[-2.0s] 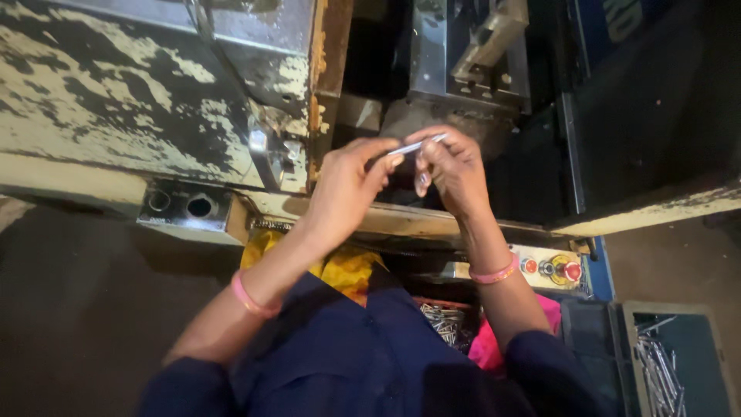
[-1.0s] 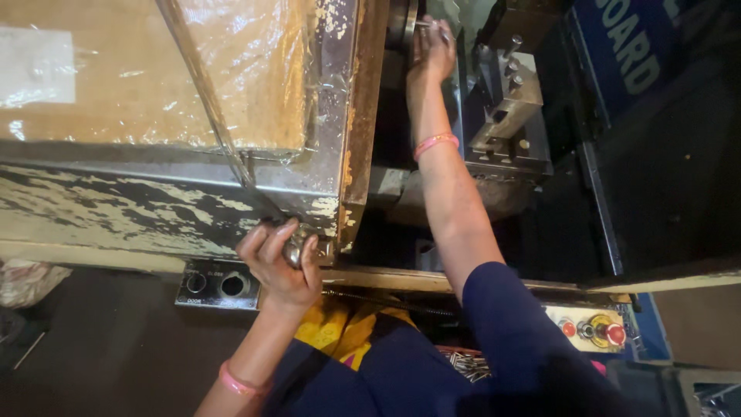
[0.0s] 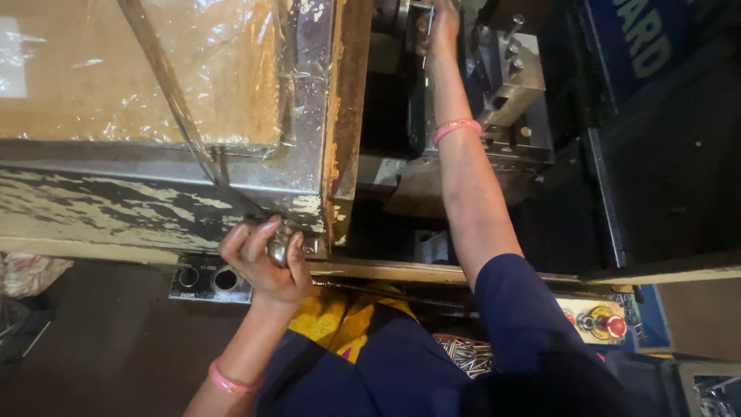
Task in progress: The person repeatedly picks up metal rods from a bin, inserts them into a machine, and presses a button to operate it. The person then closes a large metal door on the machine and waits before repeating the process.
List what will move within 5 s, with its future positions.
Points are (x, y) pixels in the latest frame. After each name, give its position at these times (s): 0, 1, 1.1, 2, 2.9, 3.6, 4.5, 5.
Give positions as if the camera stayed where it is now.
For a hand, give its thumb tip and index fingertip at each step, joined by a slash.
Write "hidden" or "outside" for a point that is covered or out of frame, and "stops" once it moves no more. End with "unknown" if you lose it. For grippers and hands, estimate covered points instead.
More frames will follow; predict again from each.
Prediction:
sliding metal machine door with peeling paint: (145, 133) (145, 133) (145, 133) (145, 133) (145, 133) (145, 133) (139, 195) (279, 219)
thin steel rod: (431, 23) hidden hidden hidden hidden hidden (423, 163) hidden
black rotary selector knob: (189, 277) (189, 277) (189, 277) (197, 286) (191, 289) (188, 290) (202, 291) (202, 291)
left hand: (294, 233)/(272, 222) (328, 230)/(302, 212) (331, 239)/(297, 213) (195, 279)/(177, 287) (181, 284)/(197, 298) (191, 293)/(178, 288) (285, 274)/(247, 245) (288, 297)/(264, 257)
right hand: outside/(428, 12) (416, 6)/(405, 22) (409, 11)/(400, 27) (434, 9)/(431, 29) (426, 8)/(424, 30) (424, 2)/(420, 24) (424, 166)/(423, 169) (577, 297)/(573, 283)

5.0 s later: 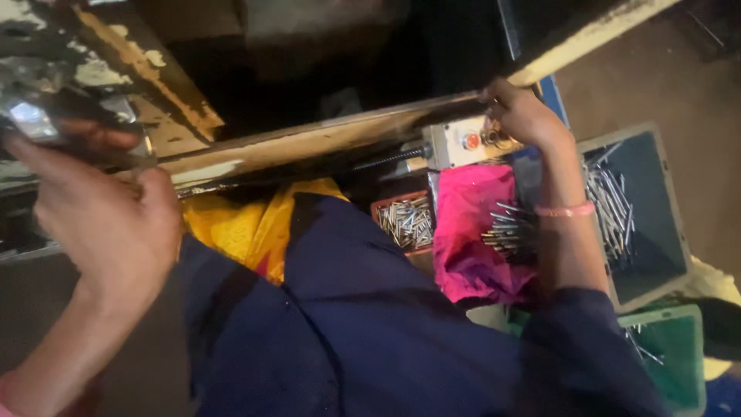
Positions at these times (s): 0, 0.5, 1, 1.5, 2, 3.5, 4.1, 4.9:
sliding metal machine door with peeling paint: (58, 81) (212, 82) (290, 75) (309, 53) outside stops
left hand: (129, 185)/(43, 132) (339, 108)/(323, 64) (468, 78)/(470, 37) (540, 62)/(540, 43) (381, 26)/(396, 2) outside outside unknown
right hand: (484, 113)/(480, 101) (479, 178)/(479, 125) (491, 179)/(483, 132) (697, 141)/(725, 114) outside outside outside unknown

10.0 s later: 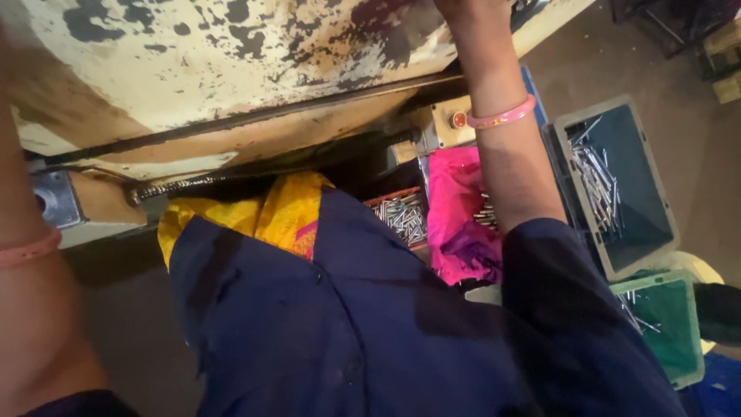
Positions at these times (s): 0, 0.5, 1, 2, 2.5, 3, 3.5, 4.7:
sliding metal machine door with peeling paint: (237, 52) (237, 52) (237, 52) outside outside outside hidden hidden
thin steel rod: hidden hidden hidden (543, 85) (451, 7) outside outside outside

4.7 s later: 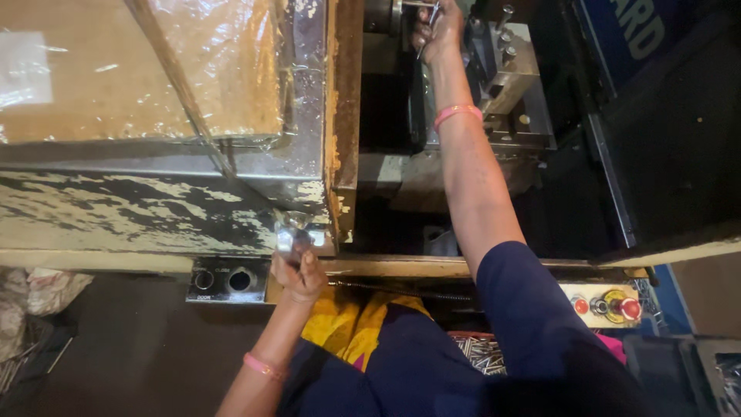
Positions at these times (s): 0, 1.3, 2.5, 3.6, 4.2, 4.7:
sliding metal machine door with peeling paint: (150, 133) (150, 133) (150, 133) (150, 133) (150, 133) (273, 244)
thin steel rod: (418, 3) hidden hidden hidden (402, 14) hidden
black rotary selector knob: (204, 279) (204, 279) (194, 307) (191, 307) hidden hidden
left hand: (304, 253)/(300, 238) (336, 243)/(326, 231) (184, 297)/(188, 306) (194, 303)/(181, 302) (232, 274)/(217, 261) (247, 295)/(248, 275)
right hand: outside/(430, 6) (414, 8)/(410, 24) (425, 4)/(416, 31) (416, 8)/(415, 34) (391, 73)/(397, 94) (471, 219)/(484, 227)

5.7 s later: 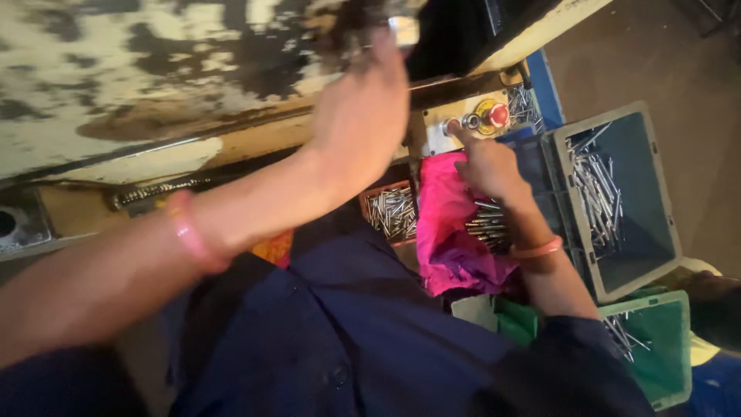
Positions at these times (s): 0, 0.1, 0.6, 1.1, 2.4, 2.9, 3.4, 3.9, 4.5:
sliding metal machine door with peeling paint: (185, 70) (214, 67) (253, 31) outside stops
left hand: (378, 93)/(374, 39) (418, 91)/(419, 36) (489, 78)/(505, 42) outside outside outside outside outside outside
right hand: (468, 165)/(462, 127) (496, 158)/(498, 140) (641, 103)/(674, 70) outside outside outside outside outside outside

